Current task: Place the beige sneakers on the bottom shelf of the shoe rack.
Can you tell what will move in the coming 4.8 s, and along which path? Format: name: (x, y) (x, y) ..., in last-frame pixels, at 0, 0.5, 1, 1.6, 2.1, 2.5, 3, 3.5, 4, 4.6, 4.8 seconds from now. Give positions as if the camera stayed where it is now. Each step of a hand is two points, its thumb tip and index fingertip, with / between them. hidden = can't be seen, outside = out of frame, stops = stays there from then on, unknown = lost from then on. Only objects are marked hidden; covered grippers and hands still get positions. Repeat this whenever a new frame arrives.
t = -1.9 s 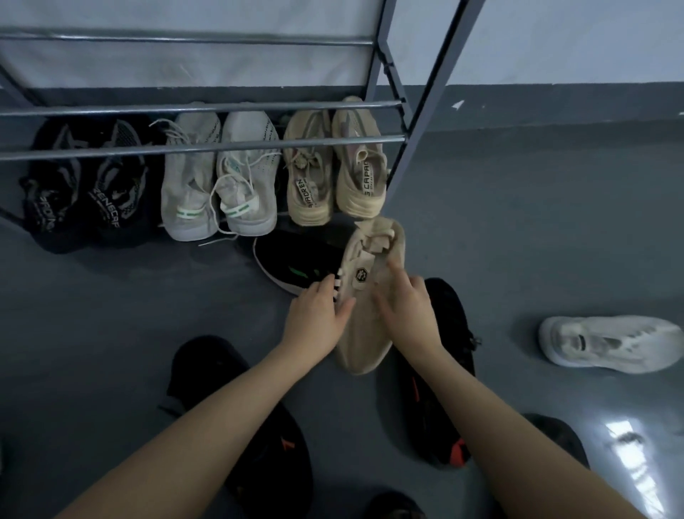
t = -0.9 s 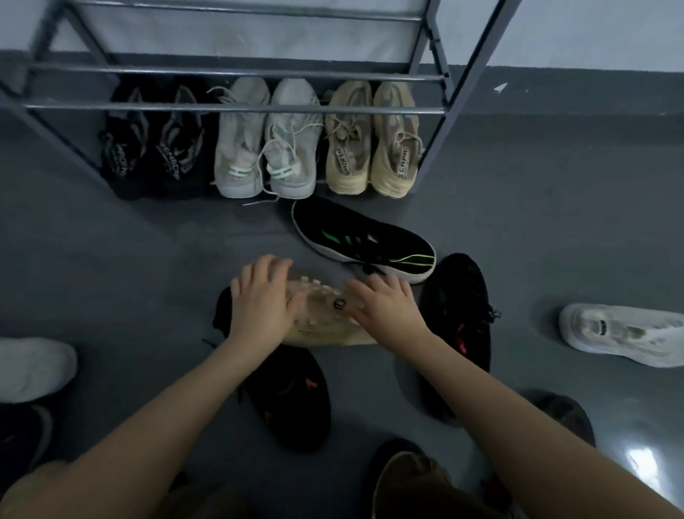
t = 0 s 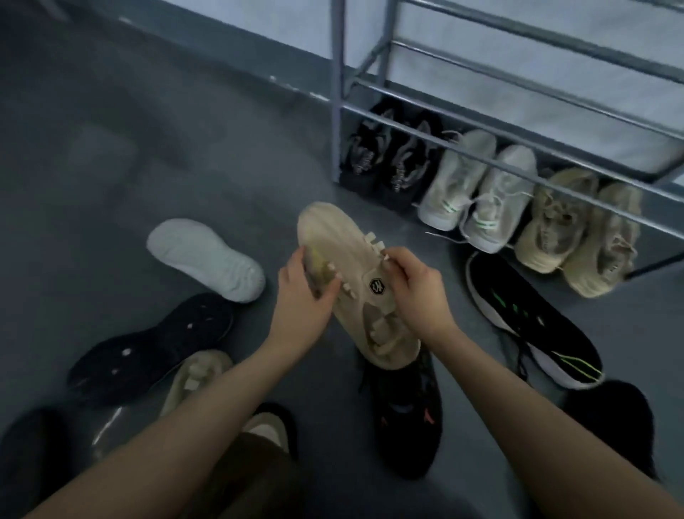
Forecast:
beige sneaker with round black logo: (358, 284) (253, 298) (253, 303) (253, 303) (253, 303) (277, 288) (285, 293) (318, 170) (395, 88) (389, 69) (391, 51)
beige lace-up sneaker: (195, 385) (195, 385) (195, 385) (184, 402) (243, 264) (330, 286) (334, 287) (399, 182) (462, 95) (458, 100) (454, 92)
left hand: (342, 275)/(307, 245) (224, 298)/(194, 277) (206, 350)/(192, 326) (176, 366)/(192, 353) (289, 275)/(296, 279) (303, 294)/(273, 271) (284, 299)/(266, 280) (301, 181)/(290, 149) (361, 75)/(373, 76) (398, 129)/(388, 95) (397, 97)/(387, 80)
right hand: (385, 261)/(378, 262) (303, 270)/(302, 280) (231, 334)/(238, 312) (204, 353)/(217, 335) (301, 293)/(317, 284) (366, 301)/(371, 292) (367, 286)/(364, 293) (450, 198)/(438, 184) (510, 102)/(488, 106) (418, 143)/(453, 118) (420, 121)/(454, 115)

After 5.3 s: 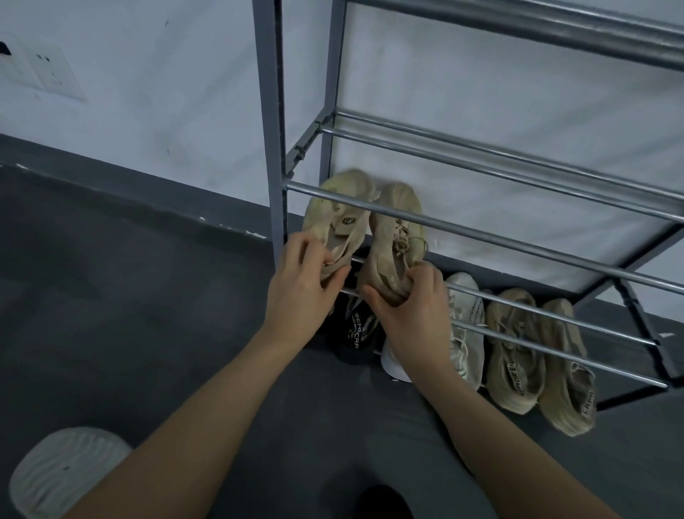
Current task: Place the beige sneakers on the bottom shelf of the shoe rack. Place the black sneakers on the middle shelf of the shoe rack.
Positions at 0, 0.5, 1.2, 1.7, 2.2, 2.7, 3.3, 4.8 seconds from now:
beige sneaker with round black logo: (337, 219) (332, 229) (325, 247) stops
beige lace-up sneaker: (395, 241) (381, 247) (380, 258) stops
black sneaker with orange marks: (383, 504) (383, 504) (383, 504) outside outside outside outside outside
left hand: (347, 270)/(329, 260) (337, 284)/(328, 241) (357, 427)/(343, 377) outside outside outside outside outside
right hand: (366, 290)/(402, 283) (348, 287)/(379, 264) (409, 413)/(415, 379) outside outside outside outside outside

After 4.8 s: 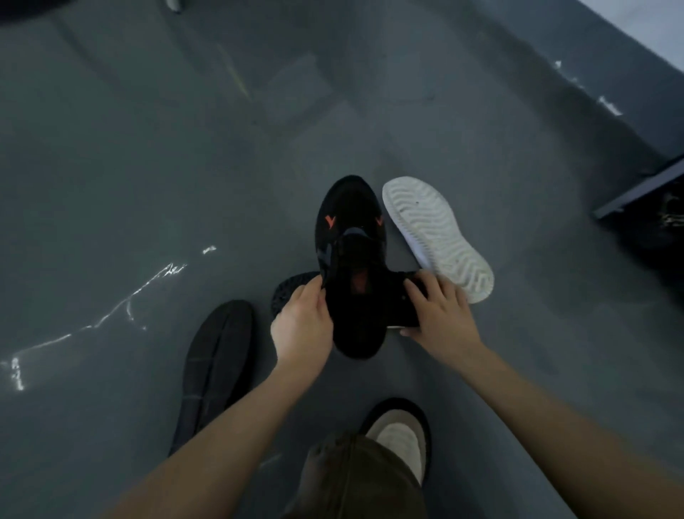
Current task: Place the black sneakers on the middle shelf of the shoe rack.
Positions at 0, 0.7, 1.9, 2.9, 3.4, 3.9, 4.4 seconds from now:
black sneaker with orange marks: (353, 265) (422, 285) (313, 317) (401, 306) (663, 377) outside outside
black sneaker with orange marks: (214, 375) (214, 375) (220, 394) (322, 318) (472, 289) outside outside
black and green sneaker: (393, 300) (468, 328) (540, 365) stops
left hand: (318, 290)/(319, 277) (370, 308)/(374, 294) (264, 339)/(216, 305) (310, 315)/(293, 286) (445, 288)/(444, 277) (659, 405)/(665, 397) outside
right hand: (406, 348)/(410, 293) (512, 334)/(514, 359) (356, 312)/(344, 283) (440, 315)/(430, 284) (660, 390)/(662, 348) outside outside

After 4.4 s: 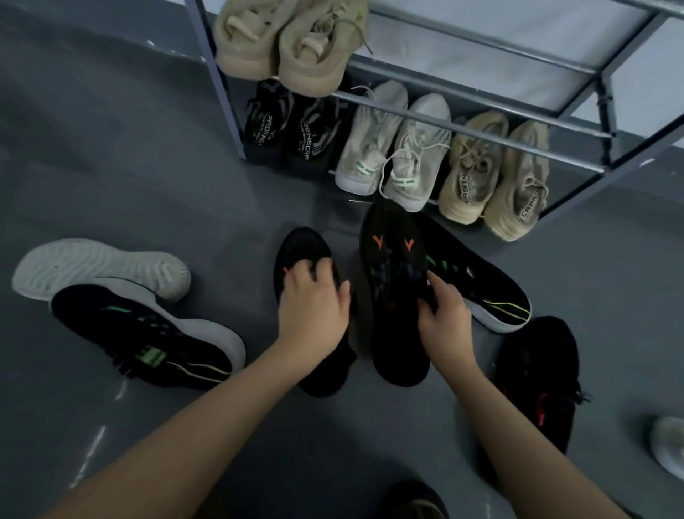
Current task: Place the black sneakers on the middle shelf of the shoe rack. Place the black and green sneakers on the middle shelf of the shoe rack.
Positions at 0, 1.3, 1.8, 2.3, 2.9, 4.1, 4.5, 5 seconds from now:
black sneaker with orange marks: (312, 310) (316, 295) (309, 274) (351, 124) (412, 21) (391, 63) stops
black sneaker with orange marks: (395, 291) (373, 307) (380, 289) (458, 154) (490, 35) (459, 83) stops
black and green sneaker: (470, 276) (470, 276) (470, 276) (470, 276) (470, 276) (470, 276) (456, 267) (444, 277)
left hand: (343, 281)/(325, 257) (343, 372)/(308, 305) (321, 332)/(306, 303) (347, 212)/(347, 156) (413, 80)/(410, 50) (430, 190)/(428, 141) (467, 281)/(455, 243) (458, 284)/(435, 250)
right hand: (422, 300)/(421, 265) (343, 381)/(402, 321) (366, 341)/(395, 297) (421, 231)/(473, 171) (445, 82)/(492, 43) (479, 203)/(515, 186) (484, 299)/(500, 282) (483, 315)/(483, 310)

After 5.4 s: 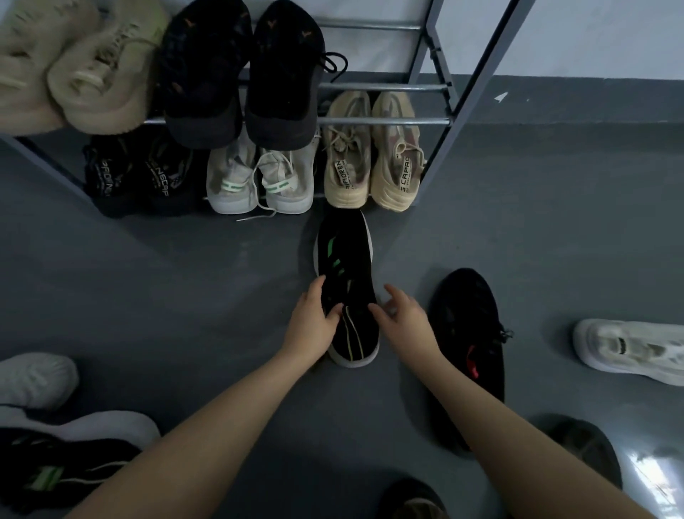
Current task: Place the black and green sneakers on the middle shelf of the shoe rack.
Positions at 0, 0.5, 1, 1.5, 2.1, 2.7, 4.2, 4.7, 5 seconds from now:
black and green sneaker: (346, 287) (303, 297) (96, 355) outside (34, 406) (167, 374) (232, 144) (261, 153) (273, 139)
black and green sneaker: (59, 458) (59, 458) (59, 458) (121, 427) (202, 368) (260, 349) (346, 113) (358, 138) (378, 142)
left hand: (340, 302)/(323, 270) (280, 293)/(276, 282) (39, 389)/(19, 363) outside outside (230, 453)/(129, 403) (295, 246)/(217, 145) (327, 255)/(264, 183) (331, 251)/(267, 163)
right hand: (370, 305)/(383, 286) (335, 313)/(320, 291) (132, 366)/(109, 350) (58, 435)/(56, 413) (202, 361)/(195, 357) (243, 421)/(279, 350) (315, 247)/(356, 152) (341, 252)/(369, 187) (366, 248)/(396, 173)

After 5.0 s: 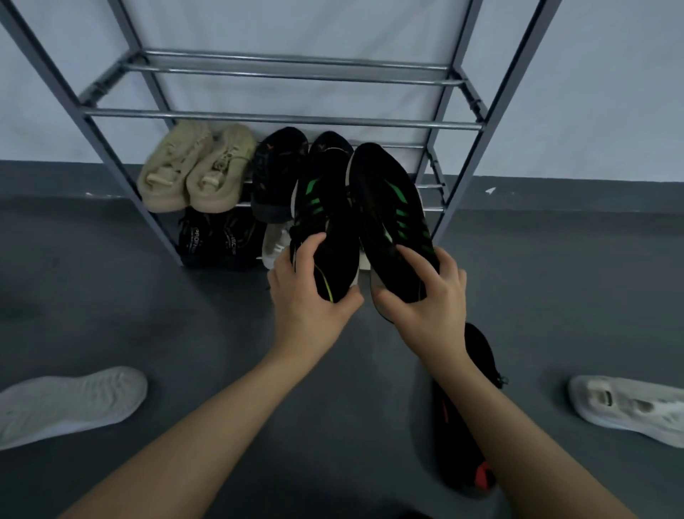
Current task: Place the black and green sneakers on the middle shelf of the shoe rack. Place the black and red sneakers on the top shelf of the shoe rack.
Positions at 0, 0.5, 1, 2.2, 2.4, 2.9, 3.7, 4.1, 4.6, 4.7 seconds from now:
black and green sneaker: (325, 219) (378, 162) (382, 177) stops
black and green sneaker: (390, 223) (427, 163) (426, 180) stops
black and red sneaker: (468, 412) (468, 412) (468, 412) (468, 412) (465, 400) (459, 394) (485, 414) (437, 390) (394, 382) (397, 381)
black and red sneaker: (577, 509) (577, 509) (577, 509) (577, 509) (577, 509) (577, 509) outside (546, 484) (507, 419) (503, 414)
left hand: (358, 287)/(325, 233) (406, 198)/(376, 157) (397, 219)/(375, 172) (435, 321)/(428, 295) (448, 368)/(439, 340) (452, 391)/(432, 360) (470, 396)/(473, 381) (424, 372)/(426, 359) (392, 375)/(373, 354) (413, 399)/(378, 357)
right hand: (380, 286)/(400, 242) (410, 199)/(437, 173) (407, 218)/(434, 189) (466, 314)/(470, 299) (475, 371)/(492, 359) (497, 394)/(493, 367) (534, 491)/(571, 467) (529, 415)/(529, 392) (482, 390)/(496, 372) (467, 415)/(496, 387)

